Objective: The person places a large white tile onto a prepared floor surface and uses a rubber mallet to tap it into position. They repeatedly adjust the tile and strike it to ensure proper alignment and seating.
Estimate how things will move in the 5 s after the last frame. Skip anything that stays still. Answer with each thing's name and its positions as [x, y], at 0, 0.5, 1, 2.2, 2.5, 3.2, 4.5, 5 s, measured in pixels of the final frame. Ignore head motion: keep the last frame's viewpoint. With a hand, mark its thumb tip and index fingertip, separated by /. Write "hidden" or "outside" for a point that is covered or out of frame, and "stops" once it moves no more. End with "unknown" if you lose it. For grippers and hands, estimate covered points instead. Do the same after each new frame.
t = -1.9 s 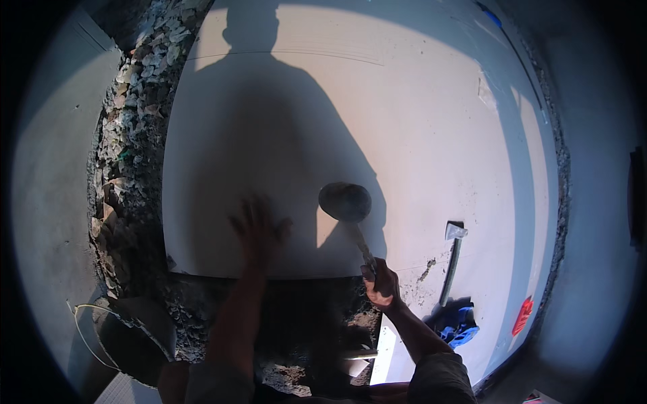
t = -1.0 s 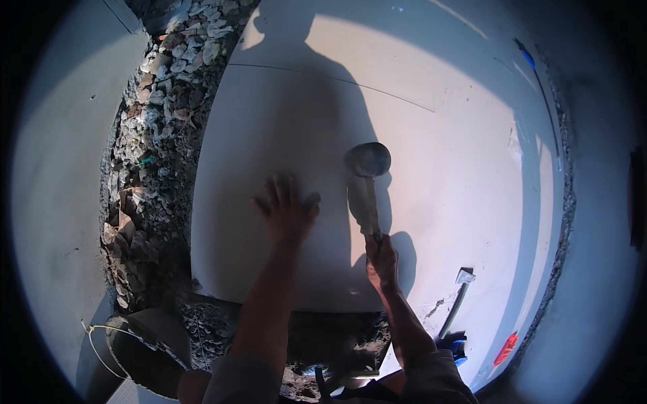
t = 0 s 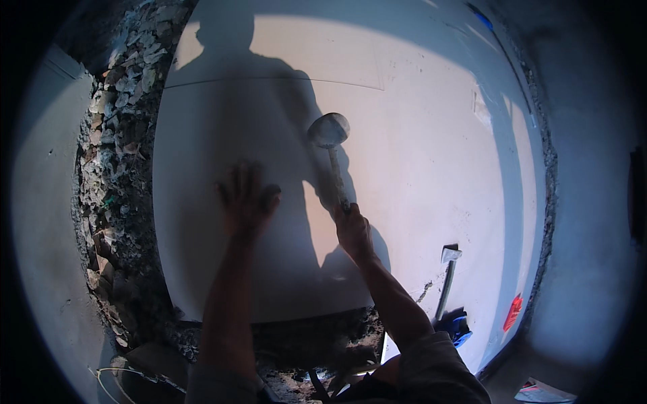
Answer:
rubber mallet with wooden handle: [330, 134] [241, 57] [204, 76] [196, 48] [189, 70] [200, 52] [358, 114] [390, 151]
left hand: [279, 196]/[261, 166] [276, 184]/[237, 165] [254, 180]/[222, 162] [232, 191]/[199, 177] unknown
right hand: [337, 207]/[344, 212] [264, 147]/[274, 146] [249, 173]/[260, 163] [215, 127]/[229, 130] [215, 133]/[232, 132] [223, 127]/[241, 133] [336, 180]/[341, 191] [361, 211]/[362, 224]

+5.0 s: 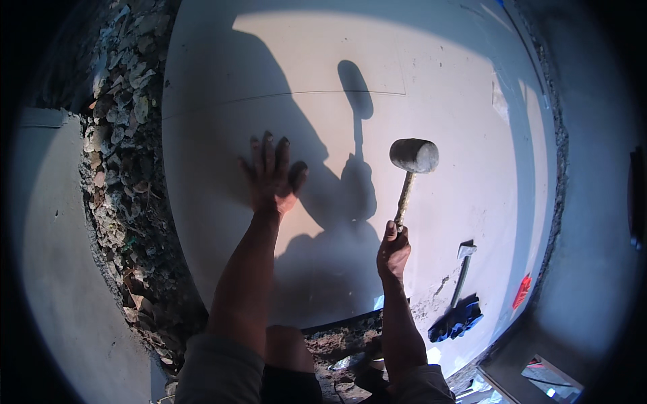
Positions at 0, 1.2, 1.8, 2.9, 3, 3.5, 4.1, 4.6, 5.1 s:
rubber mallet with wooden handle: [413, 160] [417, 172] [397, 133] [420, 233] [397, 200] [412, 147] [324, 92] [296, 85] [194, 108]
left hand: [302, 169]/[284, 142] [351, 189]/[341, 165] [351, 186]/[331, 158] [350, 184]/[332, 155] [352, 184]/[333, 154] [319, 174]/[287, 146] [323, 176]/[287, 146] [324, 175]/[290, 146] [288, 172]/[298, 151]
right hand: [386, 224]/[387, 233] [392, 219]/[388, 228] [383, 210]/[384, 218] [385, 271]/[380, 275] [380, 254]/[380, 263] [376, 220]/[377, 219] [337, 168]/[346, 179] [325, 159]/[335, 168] [256, 149]/[276, 152]

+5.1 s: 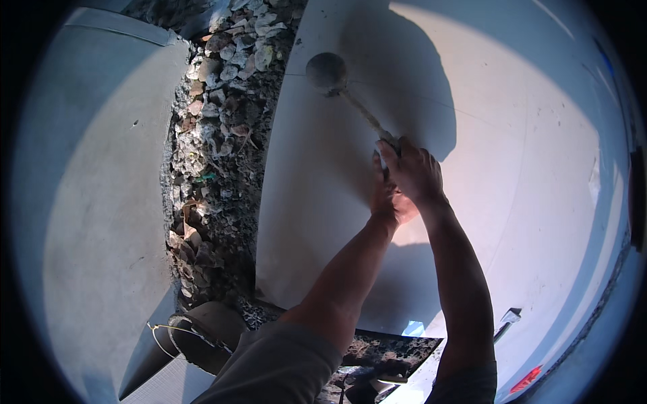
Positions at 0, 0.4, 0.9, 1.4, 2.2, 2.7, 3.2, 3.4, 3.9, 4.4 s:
rubber mallet with wooden handle: [329, 76] [317, 62] [501, 142] [502, 202] [438, 278] [440, 303] [449, 301] [447, 286] [317, 242] [323, 243]
left hand: [397, 174]/[411, 157] [388, 165]/[410, 152] [426, 182]/[407, 144] [423, 179]/[406, 143] [424, 180]/[411, 139] [372, 290]/[382, 267] [383, 297]/[376, 264] [353, 289]/[312, 259] [343, 291]/[300, 263] [299, 279]/[254, 269]
right hand: [380, 141]/[397, 152] [372, 144]/[393, 156] [472, 214]/[468, 226] [464, 260]/[457, 269] [405, 322]/[403, 328] [407, 337]/[413, 333] [414, 347]/[412, 342] [401, 340]/[406, 330] [352, 296]/[364, 288] [357, 301]/[370, 300]

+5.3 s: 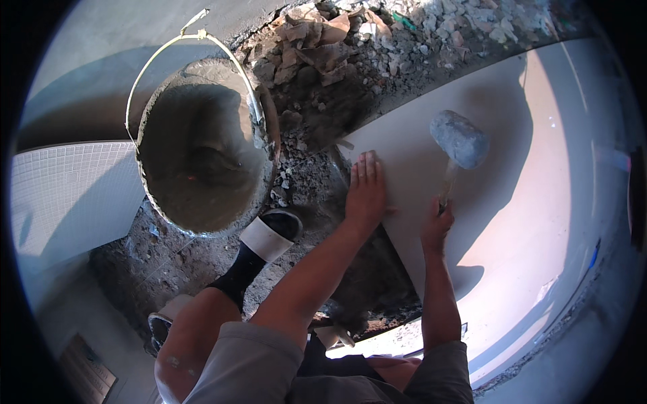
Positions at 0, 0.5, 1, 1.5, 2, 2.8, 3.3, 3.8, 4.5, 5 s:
rubber mallet with wooden handle: [458, 143] [507, 120] [518, 98] [530, 92] [523, 95] [503, 174] [477, 237] [468, 227] [454, 215] [478, 209]
left hand: [393, 210]/[376, 162] [398, 202]/[398, 148] [408, 198]/[413, 143] [411, 193]/[418, 141] [410, 198]/[419, 142] [408, 189]/[417, 138] [373, 173]/[369, 146] [289, 161]/[280, 152] [324, 238]/[332, 217] [358, 158]/[332, 125]
right hand: [431, 195]/[434, 201] [468, 175]/[464, 182] [483, 160]/[478, 166] [492, 149]/[486, 157] [490, 150]/[486, 157] [464, 225]/[461, 230] [438, 275]/[427, 278] [430, 270]/[420, 274] [422, 264]/[418, 267] [431, 259]/[430, 260]

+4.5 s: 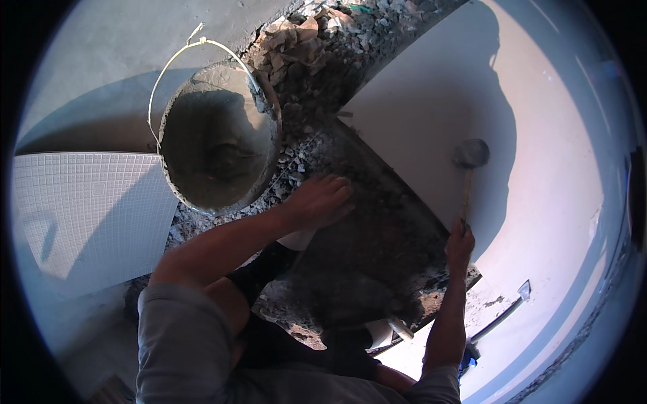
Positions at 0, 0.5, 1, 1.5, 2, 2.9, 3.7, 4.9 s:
rubber mallet with wooden handle: [471, 158] [490, 141] [468, 114] [437, 110] [423, 98] [483, 172] [498, 220] [533, 215]
left hand: [349, 210]/[351, 187] [361, 129]/[329, 107] [413, 169]/[387, 129] [409, 174]/[386, 132] [408, 175]/[385, 131] [422, 171]/[423, 132] [432, 176]/[436, 138] [461, 177]/[462, 132]
right hand: [458, 218]/[456, 226] [465, 207]/[465, 211] [464, 196]/[464, 199] [456, 169]/[462, 172] [438, 156]/[446, 162] [449, 241]/[451, 245] [462, 252]/[461, 257] [490, 250]/[485, 252]

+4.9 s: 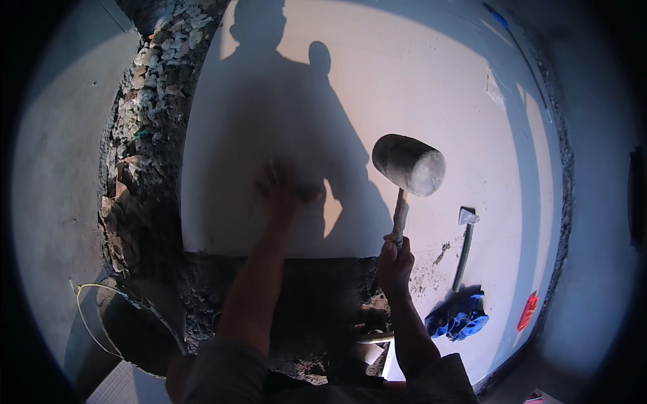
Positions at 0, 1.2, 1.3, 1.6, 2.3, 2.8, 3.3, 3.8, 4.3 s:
rubber mallet with wooden handle: [407, 170] [411, 81] [418, 85] [373, 51] [354, 85] [357, 45] [323, 41] [281, 33] outside
left hand: [317, 195]/[285, 159] [339, 151]/[323, 116] [339, 151]/[323, 116] [339, 144]/[317, 110] [336, 142]/[311, 108] [324, 121]/[291, 106] [325, 117]/[294, 105] [314, 118]/[288, 99] [315, 120]/[288, 99]
right hand: [384, 241]/[385, 241] [395, 149]/[398, 157] [396, 144]/[400, 155] [372, 124]/[380, 131] [367, 142]/[375, 151] [357, 109]/[361, 117] [349, 97]/[358, 108] [311, 77]/[320, 80] [292, 61]/[300, 70]

